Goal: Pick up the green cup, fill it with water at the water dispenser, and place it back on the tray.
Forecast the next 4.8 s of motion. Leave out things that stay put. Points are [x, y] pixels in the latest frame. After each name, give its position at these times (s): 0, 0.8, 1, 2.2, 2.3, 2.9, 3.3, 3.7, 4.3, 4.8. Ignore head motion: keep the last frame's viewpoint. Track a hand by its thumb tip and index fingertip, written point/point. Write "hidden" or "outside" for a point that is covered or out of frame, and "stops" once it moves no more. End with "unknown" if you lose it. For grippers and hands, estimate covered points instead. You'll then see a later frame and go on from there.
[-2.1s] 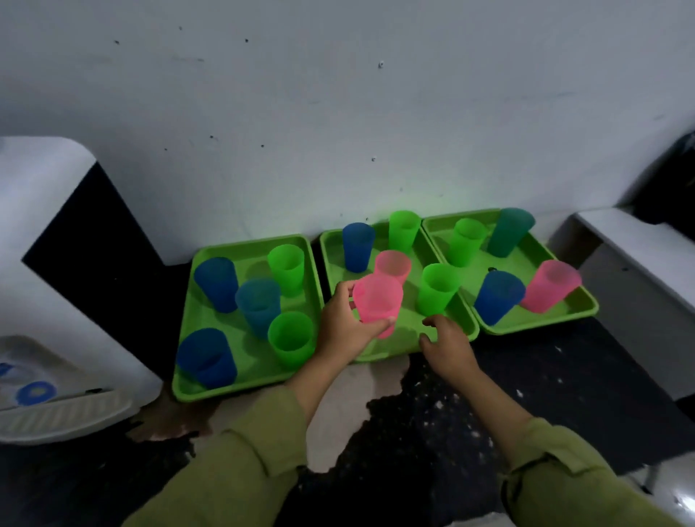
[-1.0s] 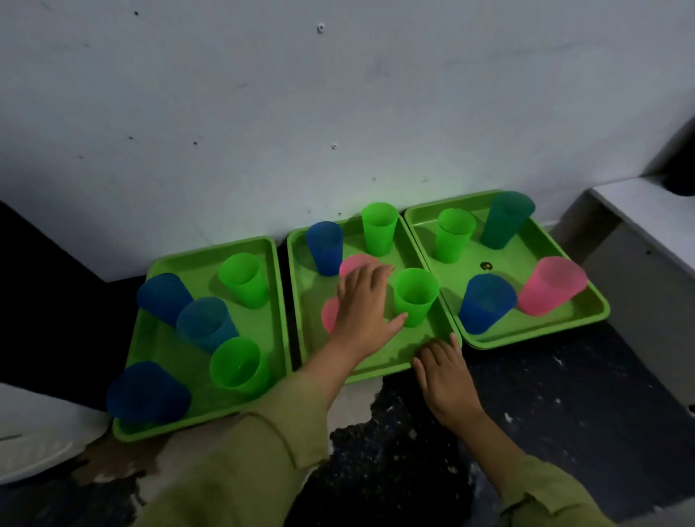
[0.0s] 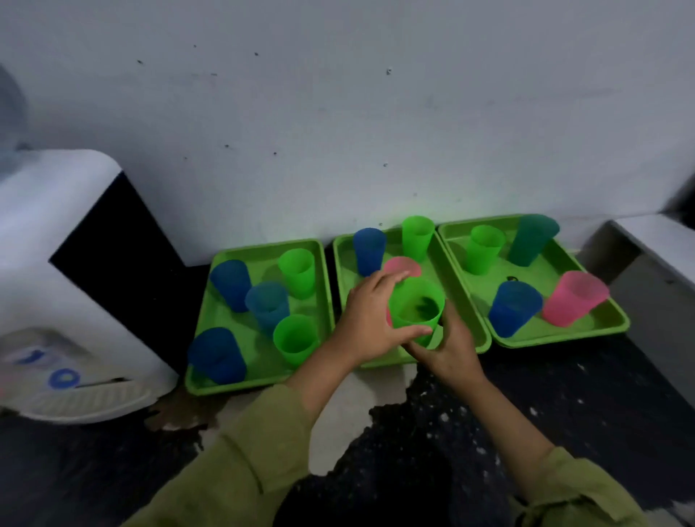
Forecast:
green plastic cup: [416, 310] [136, 400] [111, 401] [108, 388] stops
blue and white tap lever: [63, 378] [63, 378] [63, 378] [34, 401] [10, 396] [3, 392] [9, 390] [3, 392] stops
left hand: [430, 328]/[407, 271] [28, 418]/[14, 407] [3, 417]/outside outside outside outside outside outside outside outside
right hand: [398, 337]/[418, 302] [101, 444]/[141, 399] [77, 443]/[119, 398] [67, 420]/[106, 380] [67, 421]/[108, 377] [68, 420]/[112, 375] stops

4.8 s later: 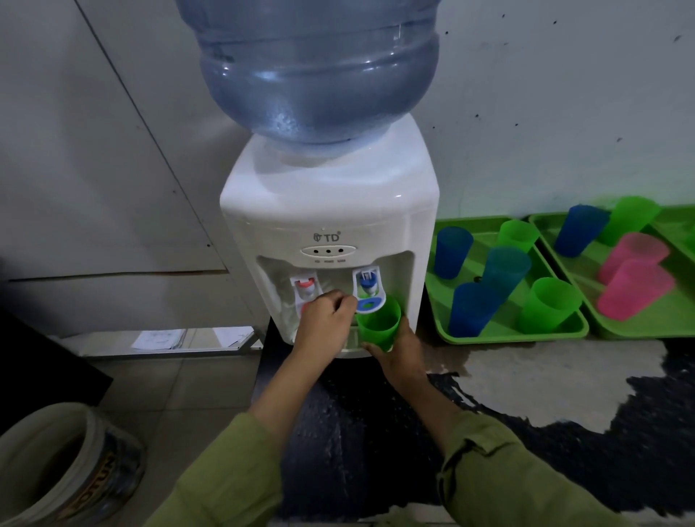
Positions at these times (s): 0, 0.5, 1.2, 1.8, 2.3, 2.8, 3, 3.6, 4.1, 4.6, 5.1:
green plastic cup: [378, 323] [377, 323] [378, 324] [381, 326] [390, 338] [492, 360] [561, 364] outside [689, 285] [667, 293] [692, 291]
left hand: [350, 296]/[350, 317] [349, 297]/[348, 319] [352, 302]/[355, 317] [360, 301]/[352, 312] [360, 336]/[355, 342] [448, 363]/[445, 365] [524, 369]/[519, 369] outside/[676, 316] [677, 359]/[654, 323] [677, 358]/[657, 323] [678, 335]/[661, 320]
right hand: [363, 346]/[391, 316] [362, 346]/[390, 315] [363, 345]/[389, 312] [362, 345]/[386, 316] [380, 363]/[402, 342] [488, 386]/[507, 359] [567, 390]/[581, 365] outside outside [677, 311]/outside outside

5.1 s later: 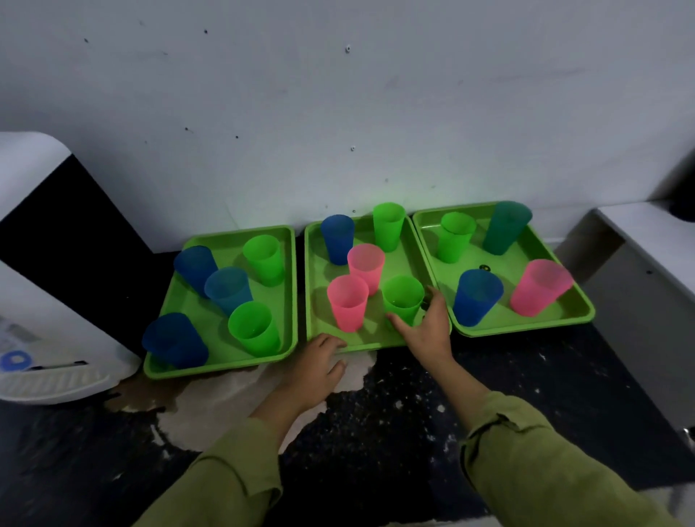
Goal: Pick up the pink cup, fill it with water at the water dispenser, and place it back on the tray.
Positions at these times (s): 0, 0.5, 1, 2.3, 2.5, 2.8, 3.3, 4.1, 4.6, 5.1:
pink plastic cup: [366, 266] [366, 266] [366, 266] [242, 306] [173, 335] [83, 384] [47, 395] [46, 373] [57, 365] [59, 366]
blue and white tap lever: [14, 361] [14, 361] [14, 361] [14, 361] [14, 361] [14, 361] [14, 361] outside outside outside
left hand: [347, 355]/[347, 338] [333, 280]/[333, 275] [373, 268]/[352, 237] [250, 320]/[221, 274] [175, 354]/[146, 311] [83, 388]/[57, 359] [41, 395]/[18, 368] [34, 384]/[28, 348] [42, 388]/[31, 348] [46, 387]/[35, 346]
right hand: [386, 315]/[428, 289] [420, 254]/[427, 250] [402, 255]/[412, 250] [227, 335]/[240, 283] [165, 364]/[175, 311] [112, 366]/[112, 337] [28, 357]/[40, 351] outside/[2, 384] outside/[26, 302] [10, 308]/[41, 273]

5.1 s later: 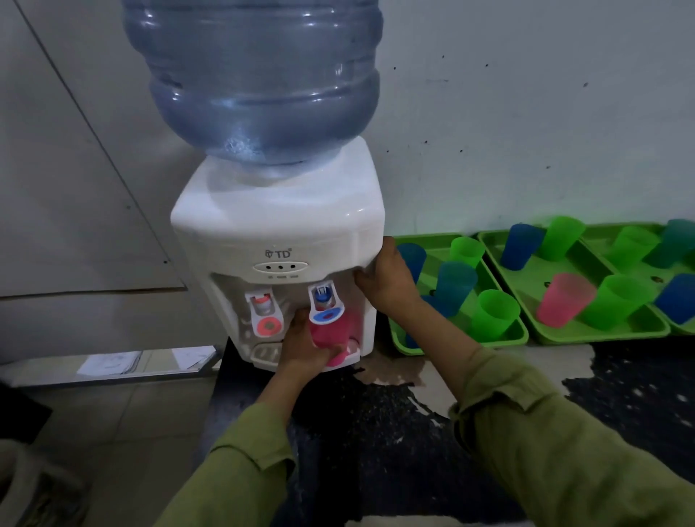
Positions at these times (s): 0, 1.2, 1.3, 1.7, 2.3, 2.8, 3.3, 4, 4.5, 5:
pink plastic cup: [331, 335] [331, 335] [331, 335] [331, 335] [331, 334] [330, 336] [328, 340] [334, 355] [394, 355] [536, 252]
left hand: [345, 349]/[318, 314] [345, 347]/[318, 314] [346, 347]/[319, 315] [345, 347]/[317, 315] [345, 349]/[315, 314] [347, 349]/[315, 313] [344, 346]/[319, 317] [353, 371]/[323, 334] [411, 377]/[378, 327] [495, 286]/[481, 264]
right hand: [355, 272]/[374, 245] [354, 272]/[374, 244] [354, 271]/[374, 243] [354, 271]/[373, 244] [355, 272]/[374, 246] [355, 271]/[373, 281] [337, 317]/[349, 328] [339, 382]/[342, 333] [391, 380]/[396, 334] [524, 276]/[543, 240]

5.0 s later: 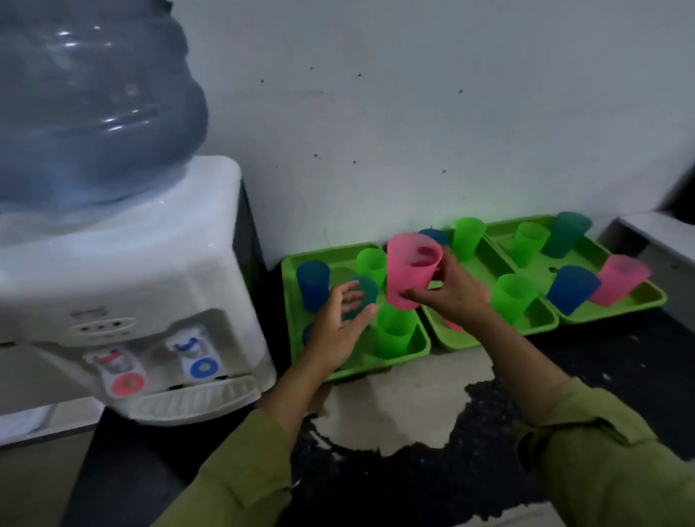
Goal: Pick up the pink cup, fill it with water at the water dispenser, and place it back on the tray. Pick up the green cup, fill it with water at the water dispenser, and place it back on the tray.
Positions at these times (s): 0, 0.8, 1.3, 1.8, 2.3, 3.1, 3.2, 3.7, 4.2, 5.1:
pink plastic cup: [410, 268] [473, 257] [469, 268] stops
green plastic cup: [467, 238] [467, 238] [467, 238] [467, 238] [463, 235] [397, 253] [372, 272] [231, 406] [154, 419] [149, 398]
left hand: [373, 308]/[360, 286] [436, 282]/[420, 268] [434, 295]/[418, 280] [428, 270]/[420, 261] [426, 262]/[418, 251] [416, 278]/[384, 243] [391, 297]/[363, 260] [247, 423]/[218, 384] [165, 426]/[137, 401] [163, 416]/[132, 376]
right hand: [401, 294]/[419, 255] [473, 270]/[477, 240] [473, 283]/[471, 253] [475, 236]/[484, 221] [458, 238]/[472, 217] [393, 265]/[394, 216] [363, 289]/[367, 235] [225, 346]/[242, 322] [192, 381]/[204, 354] [137, 379]/[145, 394]

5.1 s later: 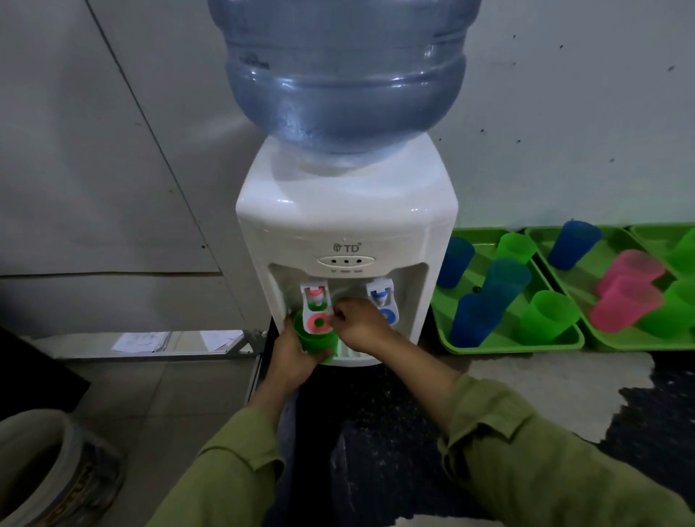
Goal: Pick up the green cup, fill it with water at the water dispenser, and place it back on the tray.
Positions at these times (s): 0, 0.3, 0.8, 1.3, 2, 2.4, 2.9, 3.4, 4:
red and white tap lever: [318, 323] [318, 318] [321, 306] stops
right hand: [329, 315]/[340, 329] [331, 308]/[337, 323] [411, 283]/[426, 290] [416, 266]/[435, 251] [418, 267]/[436, 251] [418, 269]/[437, 252] [420, 269]/[438, 253] [420, 270]/[437, 250] [377, 282]/[385, 297]

